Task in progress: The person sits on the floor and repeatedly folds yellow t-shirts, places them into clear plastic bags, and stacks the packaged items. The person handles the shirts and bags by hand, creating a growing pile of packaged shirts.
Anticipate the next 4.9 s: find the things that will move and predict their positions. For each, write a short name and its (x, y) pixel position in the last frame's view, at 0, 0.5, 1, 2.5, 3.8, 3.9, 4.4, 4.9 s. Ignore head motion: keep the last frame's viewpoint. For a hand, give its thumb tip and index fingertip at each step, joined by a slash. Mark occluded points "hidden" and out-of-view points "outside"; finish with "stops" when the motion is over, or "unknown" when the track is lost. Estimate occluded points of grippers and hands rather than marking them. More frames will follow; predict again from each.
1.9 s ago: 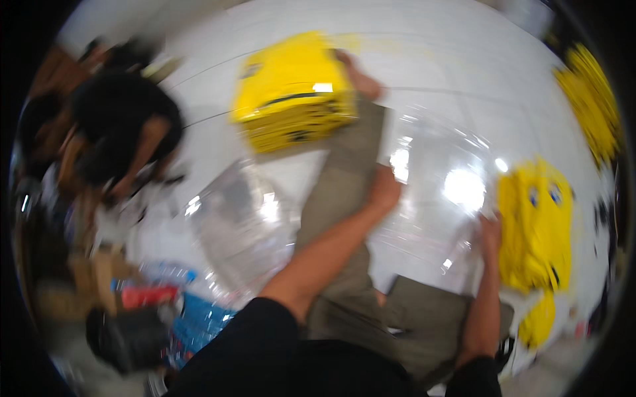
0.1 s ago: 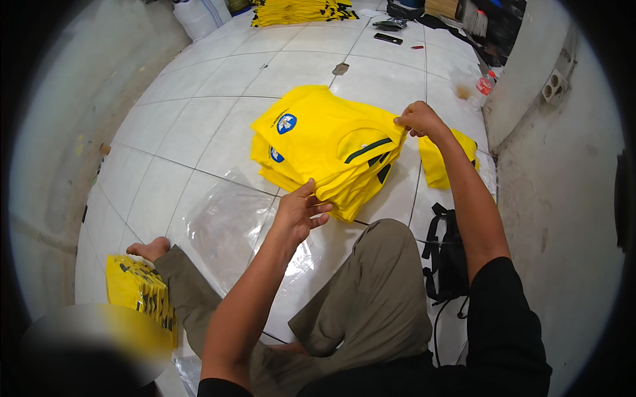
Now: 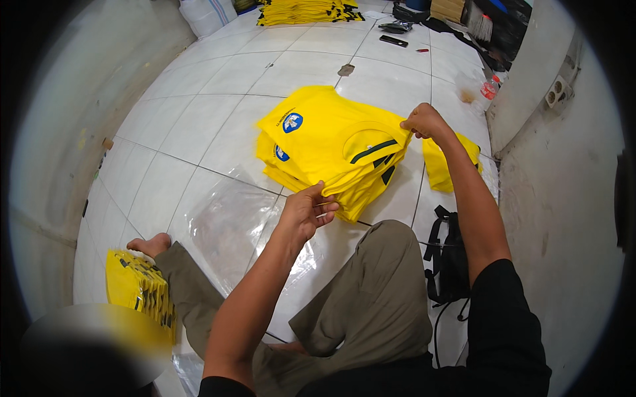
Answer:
yellow t-shirt with blue logo: (335, 134) (335, 131) (331, 123) (168, 251) (193, 284) (194, 281) (222, 286) (255, 295)
left hand: (318, 179)/(325, 188) (316, 172)/(322, 175) (294, 156)/(296, 156) (153, 275)/(156, 266) (107, 351)/(88, 333) (107, 351)/(86, 332) (164, 347)/(127, 317) (169, 352)/(142, 314)
right hand: (403, 123)/(412, 128) (404, 109)/(408, 114) (400, 93)/(393, 90) (159, 265)/(156, 253) (238, 294)/(238, 288) (239, 287)/(239, 284) (241, 274)/(232, 256) (244, 263)/(227, 239)

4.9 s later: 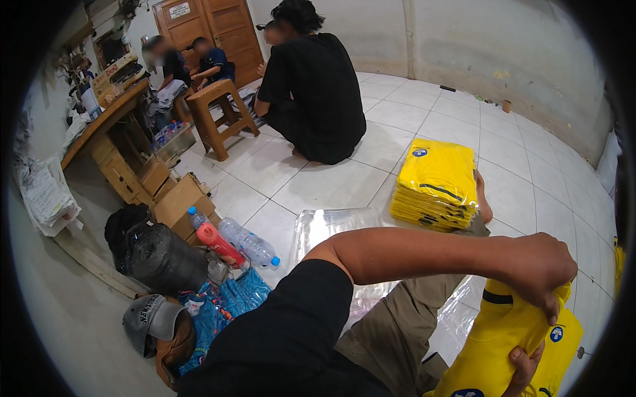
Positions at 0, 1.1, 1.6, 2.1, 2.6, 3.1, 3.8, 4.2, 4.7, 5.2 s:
yellow t-shirt with blue logo: (497, 342) (537, 363) (517, 370) (510, 361) (502, 352) (473, 358) (476, 353) (472, 342) (472, 334) (477, 340)
clear plastic bag: (457, 323) (457, 323) (457, 323) (522, 295) (525, 288) (533, 289) (519, 243) (507, 222) (509, 248) (526, 265)
left hand: (544, 324)/(550, 286) (545, 252)/(539, 246) (469, 318)/(484, 297) (475, 327)/(476, 319) (473, 321)/(471, 320) (490, 297)/(487, 297) (493, 328)/(494, 326) (490, 326)/(494, 316) (471, 311)/(465, 300) (460, 306)/(465, 294)
right hand: (522, 335)/(532, 316) (541, 352)/(548, 339) (533, 368)/(538, 355) (525, 358)/(530, 345) (517, 349)/(519, 333) (484, 347)/(488, 338) (494, 335)/(486, 329) (496, 324)/(489, 317) (489, 337)/(483, 333) (479, 358)/(476, 354)

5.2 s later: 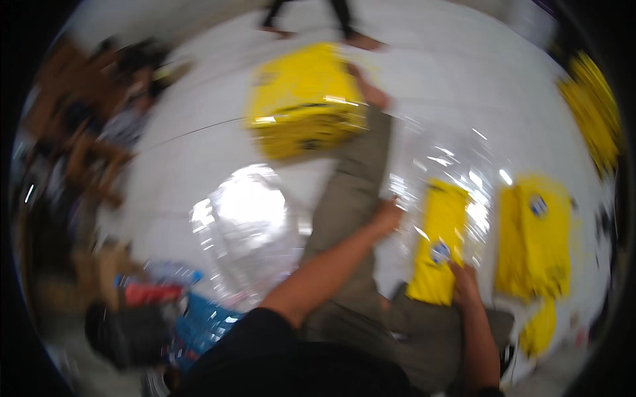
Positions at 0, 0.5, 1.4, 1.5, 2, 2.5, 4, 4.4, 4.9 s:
yellow t-shirt with blue logo: (439, 241) (453, 221) (458, 219) (458, 219) (463, 220) (451, 212) (420, 208) (426, 216) (427, 218)
clear plastic bag: (442, 189) (430, 190) (436, 187) (434, 185) (439, 180) (432, 176) (420, 168) (427, 168) (420, 171)
left hand: (399, 213)/(398, 195) (398, 199)/(392, 181) (400, 206)/(391, 184) (399, 209)/(392, 184) (400, 207)/(396, 181) (399, 204)/(394, 178) (429, 208)/(431, 195) (441, 231)/(448, 217) (431, 203)/(430, 175)
right hand: (451, 260)/(447, 255) (470, 241)/(466, 240) (472, 266)/(474, 266) (472, 264)/(470, 264) (486, 235)/(475, 229) (463, 231)/(457, 225) (405, 182)/(407, 161) (411, 185)/(410, 164) (410, 185)/(413, 164)

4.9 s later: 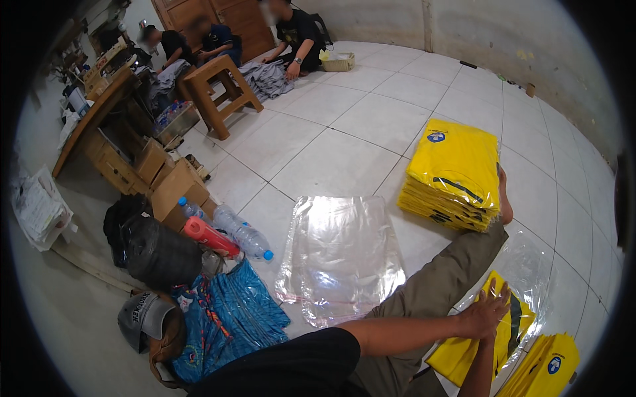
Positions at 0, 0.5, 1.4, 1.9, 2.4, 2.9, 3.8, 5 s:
yellow t-shirt with blue logo: (482, 332) (483, 336) (481, 342) (476, 350) (489, 337) (504, 324) (492, 334) (472, 342)
clear plastic bag: (502, 293) (506, 302) (506, 314) (505, 324) (512, 314) (508, 319) (493, 331) (475, 340)
left hand: (495, 323)/(509, 301) (472, 315)/(481, 298) (473, 322)/(469, 311) (475, 322)/(473, 328) (472, 316)/(464, 318) (472, 315)/(464, 317) (487, 306)/(495, 283) (484, 323)/(496, 302)
right hand: (486, 298)/(500, 283) (497, 355)/(497, 354) (512, 361)/(505, 357) (498, 369)/(496, 361) (499, 366)/(493, 364) (499, 366)/(493, 364) (498, 375)/(493, 378) (497, 330)/(515, 322)

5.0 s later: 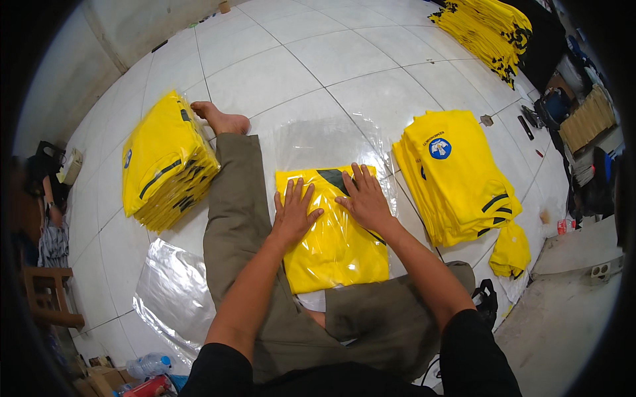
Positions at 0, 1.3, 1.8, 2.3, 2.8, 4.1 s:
yellow t-shirt with blue logo: (333, 230) (337, 191) (338, 189) (337, 187) (338, 193) (336, 178)
clear plastic bag: (333, 226) (335, 189) (337, 187) (337, 187) (338, 193) (335, 176)
left hand: (321, 209)/(310, 184) (316, 254)/(314, 246) (309, 240)/(313, 237) (307, 253)/(305, 251) (305, 273)/(306, 269) (304, 221)/(301, 225)
right hand: (338, 199)/(347, 173) (367, 222)/(366, 205) (380, 231)/(376, 226) (392, 234)/(391, 229) (406, 231)/(404, 227) (387, 204)/(389, 207)

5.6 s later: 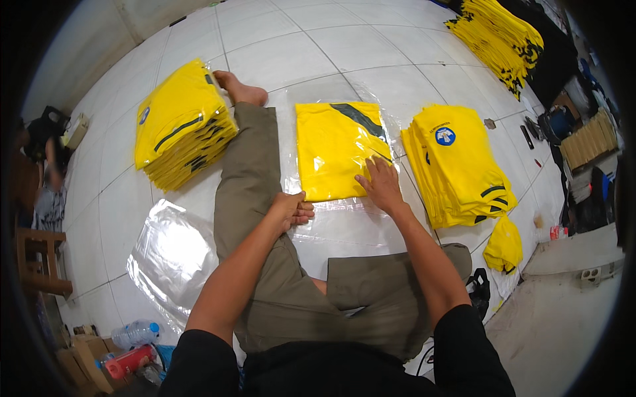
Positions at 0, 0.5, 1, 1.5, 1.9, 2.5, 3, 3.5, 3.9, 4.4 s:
left hand: (305, 192)/(308, 200) (307, 199)/(308, 201) (303, 198)/(304, 200) (301, 195)/(301, 200) (311, 189)/(309, 194) (306, 189)/(308, 193) (303, 191)/(305, 195) (301, 191)/(303, 193) (302, 192)/(303, 193) (317, 194)/(315, 188)
right hand: (359, 179)/(368, 162) (310, 210)/(310, 205) (310, 215)/(313, 211) (325, 205)/(324, 202) (310, 206)/(314, 199) (341, 211)/(343, 206) unknown

